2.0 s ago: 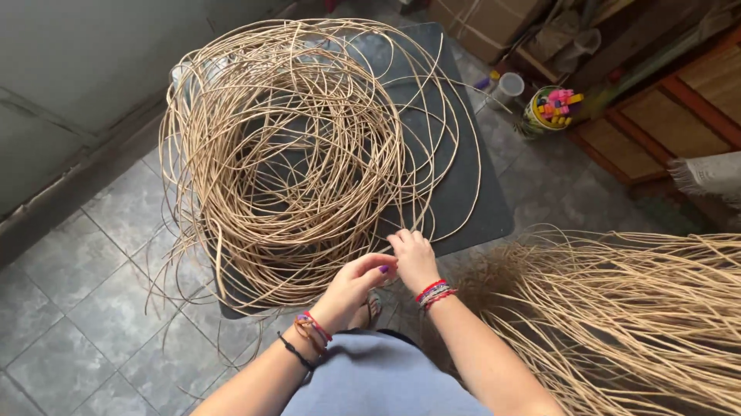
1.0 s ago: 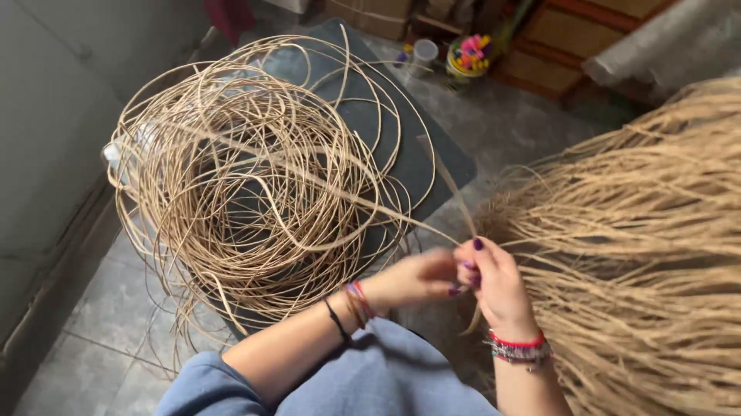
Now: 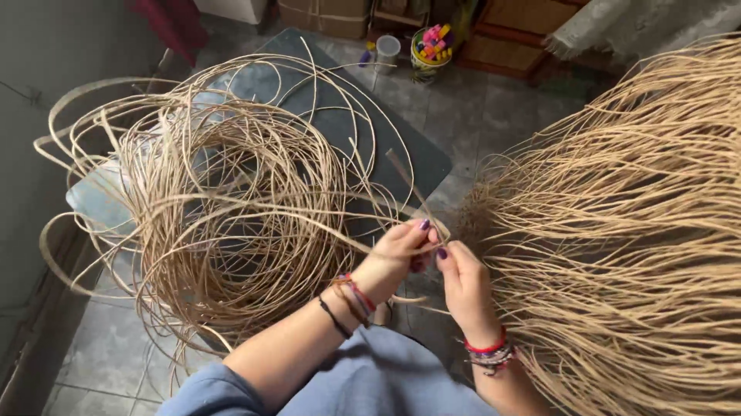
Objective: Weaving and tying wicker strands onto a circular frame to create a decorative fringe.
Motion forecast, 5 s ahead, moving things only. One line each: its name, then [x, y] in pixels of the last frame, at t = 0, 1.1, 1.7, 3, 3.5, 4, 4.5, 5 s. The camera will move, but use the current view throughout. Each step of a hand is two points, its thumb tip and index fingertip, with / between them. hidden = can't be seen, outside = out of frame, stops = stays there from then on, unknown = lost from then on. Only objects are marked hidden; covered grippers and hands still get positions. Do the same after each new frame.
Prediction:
long thin wicker strand: [399, 252] [342, 215] [294, 227] [321, 226] [337, 251] [356, 280] [430, 317] outside
left hand: [428, 224]/[438, 238] [242, 207]/[248, 210] [234, 222]/[238, 232] [253, 217]/[255, 220] [312, 233]/[322, 249] [324, 258]/[353, 274] [432, 330]/[463, 319] outside
right hand: [445, 254]/[433, 254] [410, 216]/[404, 205] [381, 227]/[380, 252] [397, 240]/[396, 265] [369, 253]/[355, 270] [400, 294]/[383, 288] [444, 367]/[425, 349] outside

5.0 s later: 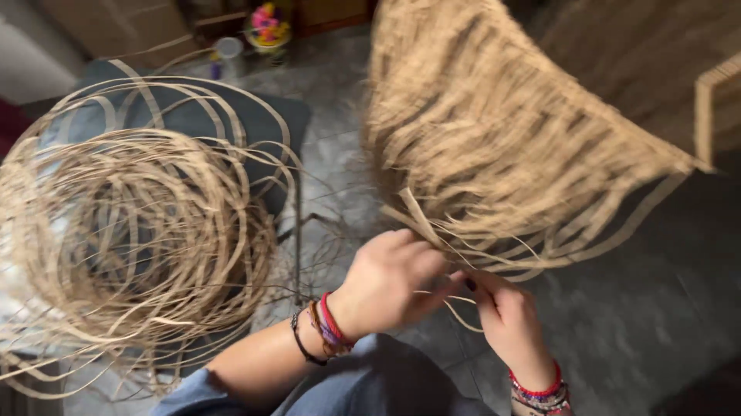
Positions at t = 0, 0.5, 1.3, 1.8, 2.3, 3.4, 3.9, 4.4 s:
long thin wicker strand: [446, 257] [582, 335] [595, 346] [589, 312] [600, 303] [682, 248] [660, 91] [639, 159]
left hand: [463, 278]/[447, 271] [474, 283]/[480, 279] [538, 356]/[563, 285] [514, 291]/[501, 295] [536, 286]/[539, 278] [645, 250]/[654, 221] [662, 203]/[659, 158] [634, 185]/[621, 188]
right hand: [480, 286]/[460, 275] [670, 403]/[654, 396] [640, 375]/[626, 372] [646, 357]/[632, 346] [655, 336]/[643, 335] [721, 245]/[706, 239] [723, 107]/[717, 93] [666, 138]/[655, 126]

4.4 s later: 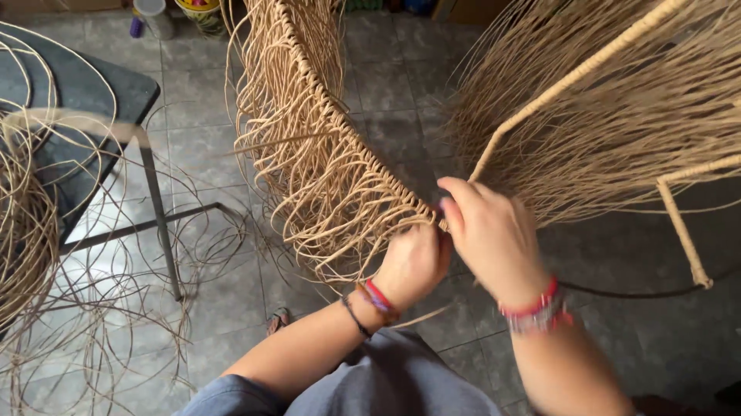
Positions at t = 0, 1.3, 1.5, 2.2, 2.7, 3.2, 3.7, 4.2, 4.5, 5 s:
long thin wicker strand: [440, 217] [426, 240] [431, 230] [428, 230] [417, 233] [415, 237] [416, 234] stops
left hand: [447, 243]/[436, 244] [377, 268]/[403, 238] [402, 256]/[413, 249] [419, 224]/[428, 212] [367, 212]/[369, 217] [382, 230]/[378, 231] [362, 234]/[378, 220] [348, 223]/[378, 213] [343, 213]/[376, 199] [395, 228]/[410, 206]
right hand: [447, 201]/[438, 184] [427, 253]/[423, 244] [424, 247]/[417, 242] [416, 242]/[414, 240] [404, 246]/[403, 245] [408, 252]/[409, 252] [408, 247]/[403, 249] [409, 247]/[404, 246] [406, 250]/[405, 249] [412, 239]/[399, 241]

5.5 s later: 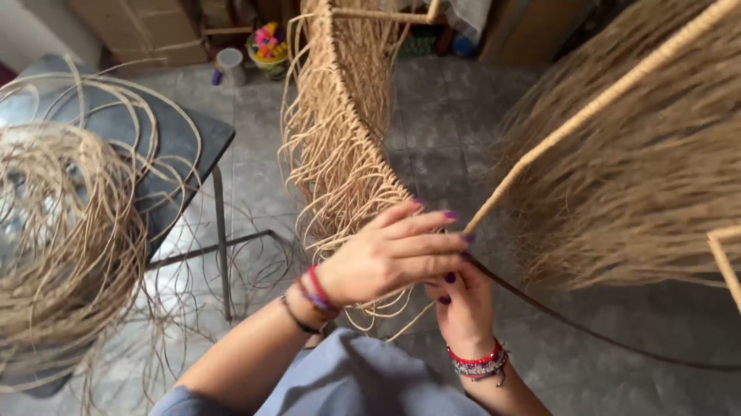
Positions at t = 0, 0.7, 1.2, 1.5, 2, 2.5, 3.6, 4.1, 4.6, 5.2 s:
long thin wicker strand: [440, 272] [412, 217] [393, 229] [400, 200] [382, 269] [363, 219] hidden hidden hidden hidden
long thin wicker strand: hidden hidden hidden hidden hidden hidden hidden hidden outside [3, 179]
left hand: [434, 279]/[463, 259] [413, 151]/[423, 158] [388, 100]/[403, 121] [330, 87]/[340, 133] [362, 277]/[360, 315] [294, 222]/[294, 249] [178, 272]/[212, 274] outside outside/[42, 251] outside/[14, 181]
right hand: [447, 271]/[441, 280] [414, 258]/[402, 258] [402, 278]/[393, 275] [420, 263]/[407, 265] [398, 304]/[371, 274] [444, 242]/[443, 214] [231, 303]/[220, 289] [53, 293]/[23, 284] outside/[5, 271] [20, 180]/[8, 155]

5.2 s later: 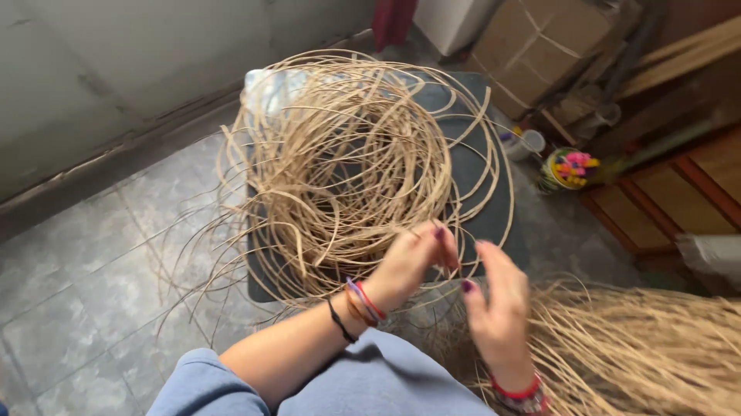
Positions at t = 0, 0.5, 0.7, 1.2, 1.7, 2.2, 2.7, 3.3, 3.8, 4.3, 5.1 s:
long thin wicker strand: [449, 245] [447, 236] [416, 245] [421, 231] [419, 271] [413, 269] [418, 278] [408, 285] [432, 297] [433, 296] outside
left hand: [440, 233]/[454, 255] [406, 240]/[427, 222] [361, 207]/[374, 204] [366, 185]/[376, 206] [396, 243]/[406, 261] [374, 222]/[385, 244] [376, 245]/[386, 250] [425, 303]/[414, 323] [425, 265]/[431, 286] [407, 246]/[416, 257] outside
right hand: [472, 282]/[479, 246] [469, 271]/[455, 264] [481, 309]/[466, 300] [496, 374]/[490, 363] [457, 366]/[444, 356] [479, 383]/[469, 363] [478, 387]/[476, 357] [435, 329]/[436, 298] [451, 331]/[441, 299] [464, 356]/[449, 333] outside

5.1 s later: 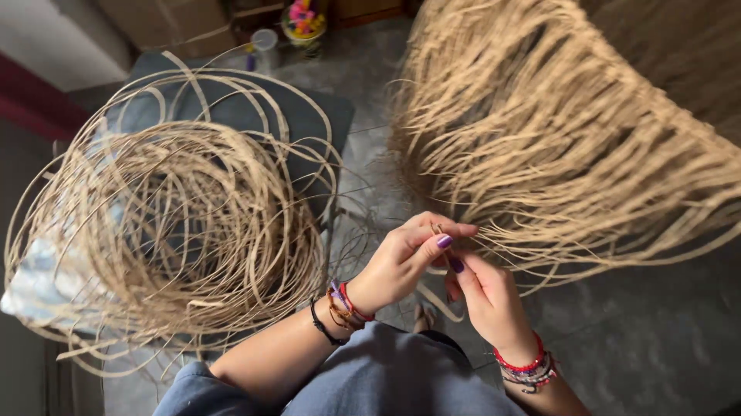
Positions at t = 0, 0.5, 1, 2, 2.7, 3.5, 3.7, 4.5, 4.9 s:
long thin wicker strand: [446, 248] [574, 275] [694, 380] [696, 335] [687, 357] [668, 316] [660, 303] outside [737, 168]
left hand: [445, 239]/[470, 229] [518, 203]/[538, 209] [702, 405]/outside [595, 301]/[572, 300] [645, 373]/[668, 318] [589, 277]/[589, 272] [589, 268]/[591, 258] outside [732, 228]/[720, 188]
right hand: [457, 260]/[444, 278] [614, 330]/[597, 322] [699, 384]/[697, 395] outside [730, 378]/[717, 377] outside/[727, 374] [734, 352]/[726, 359] outside outside

